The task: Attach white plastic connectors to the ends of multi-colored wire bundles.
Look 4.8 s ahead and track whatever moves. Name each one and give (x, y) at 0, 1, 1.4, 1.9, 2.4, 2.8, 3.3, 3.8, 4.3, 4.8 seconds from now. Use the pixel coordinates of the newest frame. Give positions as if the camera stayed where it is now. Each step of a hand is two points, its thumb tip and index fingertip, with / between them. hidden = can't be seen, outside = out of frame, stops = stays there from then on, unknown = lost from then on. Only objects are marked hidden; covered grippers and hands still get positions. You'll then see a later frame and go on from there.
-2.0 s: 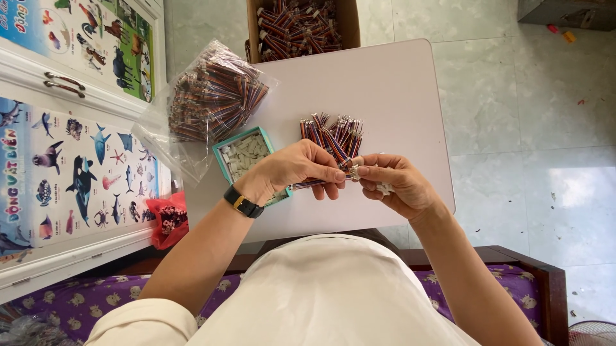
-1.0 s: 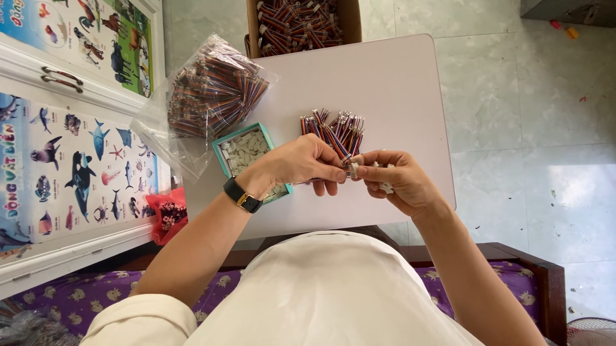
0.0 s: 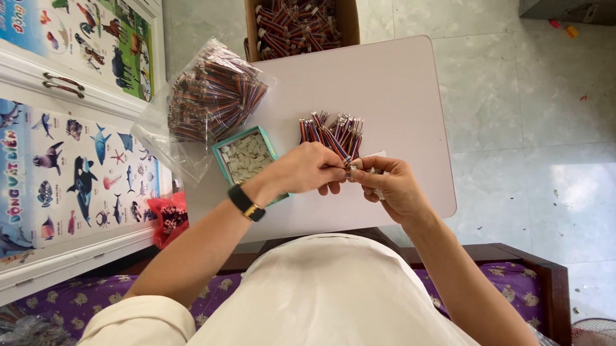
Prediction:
multi-colored wire bundle: (335, 175) (353, 178) (359, 191) (359, 191) (359, 191) (359, 191) (359, 191) (359, 191) hidden hidden
multi-colored wire bundle: hidden hidden hidden (324, 142) (336, 179) (326, 192) (325, 182) (327, 182) (328, 190) (323, 194)
handful of white plastic connectors: (378, 193) (381, 182) (382, 178) (383, 181) (386, 185) (385, 184) (383, 183) (382, 182) (383, 189) (386, 196)
white plastic connector: (350, 171) (377, 176) hidden hidden hidden hidden hidden hidden hidden hidden
left hand: (341, 176)/(343, 187) (344, 163)/(342, 168) (343, 143)/(347, 141) (339, 154)/(345, 150) (346, 161)/(352, 162) (342, 174)/(348, 172) (344, 164)/(349, 167) (345, 164)/(350, 165) (350, 177)/(355, 180) (348, 180)/(353, 182)
right hand: (353, 173)/(355, 167) (378, 176)/(380, 172) (371, 146)/(362, 161) (340, 163)/(340, 168) (366, 156)/(362, 166) (340, 160)/(339, 159) (346, 146)/(345, 151) (368, 160)/(346, 147) (364, 164)/(356, 165) (360, 179)/(354, 163)

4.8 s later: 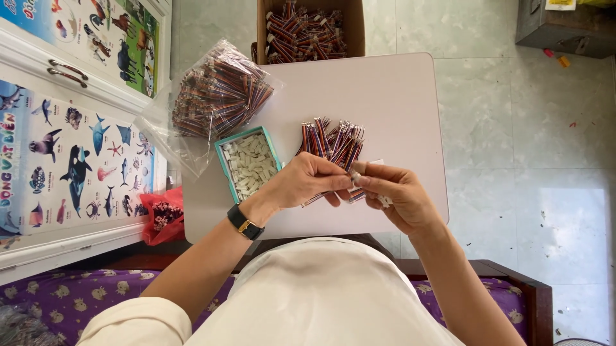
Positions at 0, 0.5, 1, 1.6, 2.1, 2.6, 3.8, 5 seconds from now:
multi-colored wire bundle: (323, 194) (320, 201) (322, 201) (324, 196) (338, 188) (343, 181) (335, 183) (347, 182)
left hand: (348, 182)/(354, 184) (348, 198)/(347, 199) (349, 199)/(347, 201) (349, 200)/(347, 200) (353, 188)/(346, 192) (350, 185)/(343, 193) (346, 169)/(347, 180) (353, 184)/(354, 190)
right hand: (361, 182)/(355, 166) (368, 190)/(359, 177) (368, 190)/(359, 181) (365, 190)/(360, 183) (357, 187)/(359, 179) (354, 183)/(356, 177) (364, 174)/(362, 170) (368, 177)/(368, 173)

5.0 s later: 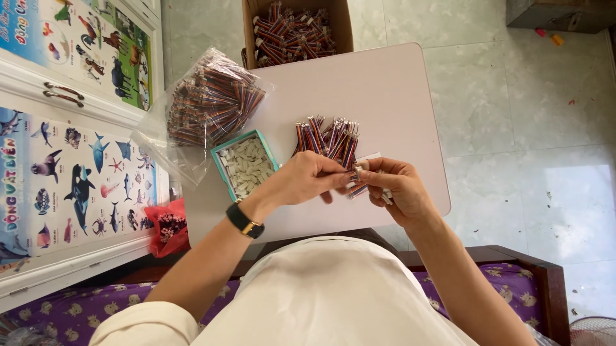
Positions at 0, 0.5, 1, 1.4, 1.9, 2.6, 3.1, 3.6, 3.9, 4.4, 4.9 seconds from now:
multi-colored wire bundle: (337, 180) (338, 176) (345, 183) (373, 170) (373, 170) (373, 170) (373, 170) hidden hidden hidden hidden
multi-colored wire bundle: hidden hidden hidden hidden (329, 153) (333, 168) (329, 173) (333, 165) (327, 171) (332, 191) (331, 189)
handful of white plastic connectors: (387, 196) (392, 198) (396, 199) (377, 190) (355, 179) (367, 195) (366, 205) (369, 198) (371, 194) (374, 186) (371, 183)
white plastic connector: (356, 173) (350, 175) (368, 178) (386, 168) (386, 168) (386, 168) (386, 168) hidden hidden hidden hidden
left hand: (348, 181)/(350, 187) (340, 183)/(342, 190) (325, 158)/(331, 166) (327, 163)/(334, 155) (324, 136)/(332, 157) (308, 137)/(326, 152) (315, 147)/(328, 150) (337, 171)/(341, 167) (324, 151)/(333, 149) (347, 179)/(351, 176) (345, 177)/(350, 176)
right hand: (362, 173)/(362, 169) (351, 181)/(352, 173) (369, 179)/(371, 174) (393, 158)/(393, 162) (341, 157)/(339, 168) (345, 177)/(347, 186) (340, 192)/(342, 196) (338, 187)/(341, 191) (335, 193)/(334, 193) (351, 159)/(346, 164) (349, 157)/(342, 163)

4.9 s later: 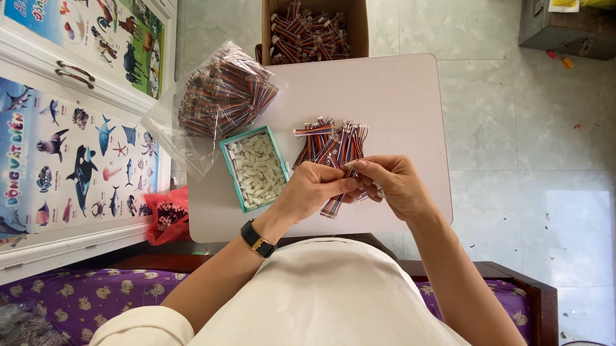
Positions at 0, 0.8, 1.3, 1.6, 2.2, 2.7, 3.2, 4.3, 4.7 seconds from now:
multi-colored wire bundle: (338, 193) (339, 196) (334, 190) (322, 173) (324, 197) (323, 195) (311, 197) (315, 196) (318, 195)
handful of white plastic connectors: (379, 191) (381, 192) (373, 183) (369, 179) (365, 188) (369, 203) (375, 203) (381, 204) (384, 204)
left hand: (353, 183)/(358, 182) (353, 181)/(358, 182) (350, 171)/(355, 174) (332, 155)/(337, 159) (344, 189)/(348, 190) (342, 189)/(348, 188) (339, 191)/(338, 194) (343, 194)/(341, 196) (345, 194)/(343, 196)
right hand: (359, 163)/(352, 168) (359, 160)/(350, 166) (356, 155)/(352, 161) (371, 162)/(349, 153) (358, 169)/(346, 162) (351, 184)/(341, 177) (355, 185)/(347, 175) (361, 189)/(354, 177) (358, 185)/(354, 177)

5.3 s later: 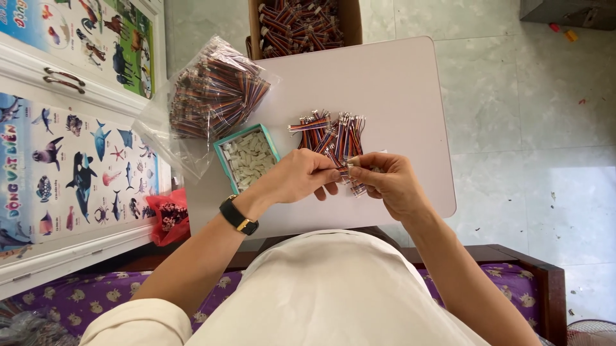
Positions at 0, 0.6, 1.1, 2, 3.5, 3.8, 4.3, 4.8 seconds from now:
multi-colored wire bundle: (332, 176) (335, 165) (368, 179) (368, 179) hidden hidden hidden hidden
multi-colored wire bundle: hidden hidden hidden (331, 146) (333, 186) (328, 180) (324, 190) (318, 191)
handful of white plastic connectors: hidden hidden hidden (369, 160) (372, 174) (354, 171) (368, 177) (368, 190)
white plastic connector: (347, 169) (346, 164) (392, 169) hidden hidden hidden hidden hidden
left hand: (337, 177)/(338, 190) (338, 173)/(337, 186) (323, 155)/(305, 157) (308, 137)/(315, 138) (346, 172)/(352, 170) (342, 161)/(348, 161) (342, 178)/(349, 180) (338, 181)/(342, 187)
right hand: (353, 171)/(353, 165) (348, 168)/(346, 165) (397, 152)/(400, 155) (353, 136)/(347, 150) (345, 149)/(341, 154) (348, 142)/(345, 146) (356, 162)/(346, 152) (350, 174)/(336, 162)

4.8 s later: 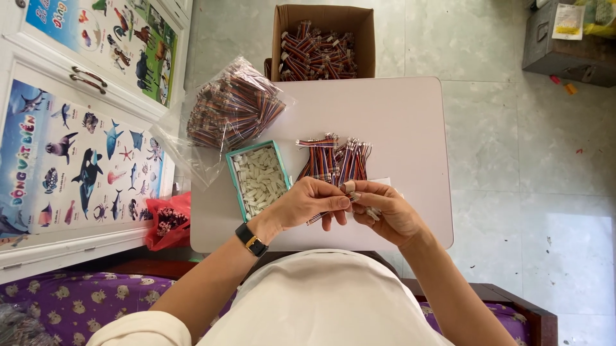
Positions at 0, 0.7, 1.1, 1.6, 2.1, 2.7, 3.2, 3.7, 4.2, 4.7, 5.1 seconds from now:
multi-colored wire bundle: (326, 210) (316, 206) (317, 205) (313, 203) (327, 199) (337, 190) (340, 186) (353, 185) (370, 204) (357, 209) (357, 209)
multi-colored wire bundle: (317, 142) (317, 142) (317, 142) (317, 142) (317, 142) (317, 142) (317, 142) (317, 142) (319, 139) (335, 169) (343, 172)
handful of white plastic connectors: (373, 213) (380, 215) (381, 217) (379, 216) hidden hidden hidden hidden hidden (369, 197) hidden
white plastic connector: (353, 196) (353, 200) (352, 198) (348, 197) (346, 195) (349, 189) (349, 185) (364, 185) hidden hidden hidden
left hand: (347, 202)/(350, 208) (343, 206)/(342, 210) (342, 205)/(342, 209) (338, 205)/(340, 207) (344, 202)/(338, 208) (342, 192)/(340, 201) (342, 190)/(339, 198) (346, 183)/(346, 190) (322, 145)/(321, 141) (338, 169)/(345, 173) (347, 183)/(351, 182)
right hand: (357, 196)/(346, 183) (362, 200)/(352, 188) (360, 199)/(352, 187) (356, 200)/(354, 188) (348, 198)/(349, 191) (350, 191)/(352, 184) (348, 191)/(349, 184) (364, 187)/(368, 182) (390, 178)/(388, 183) (353, 174)/(344, 181) (344, 191)/(347, 194)

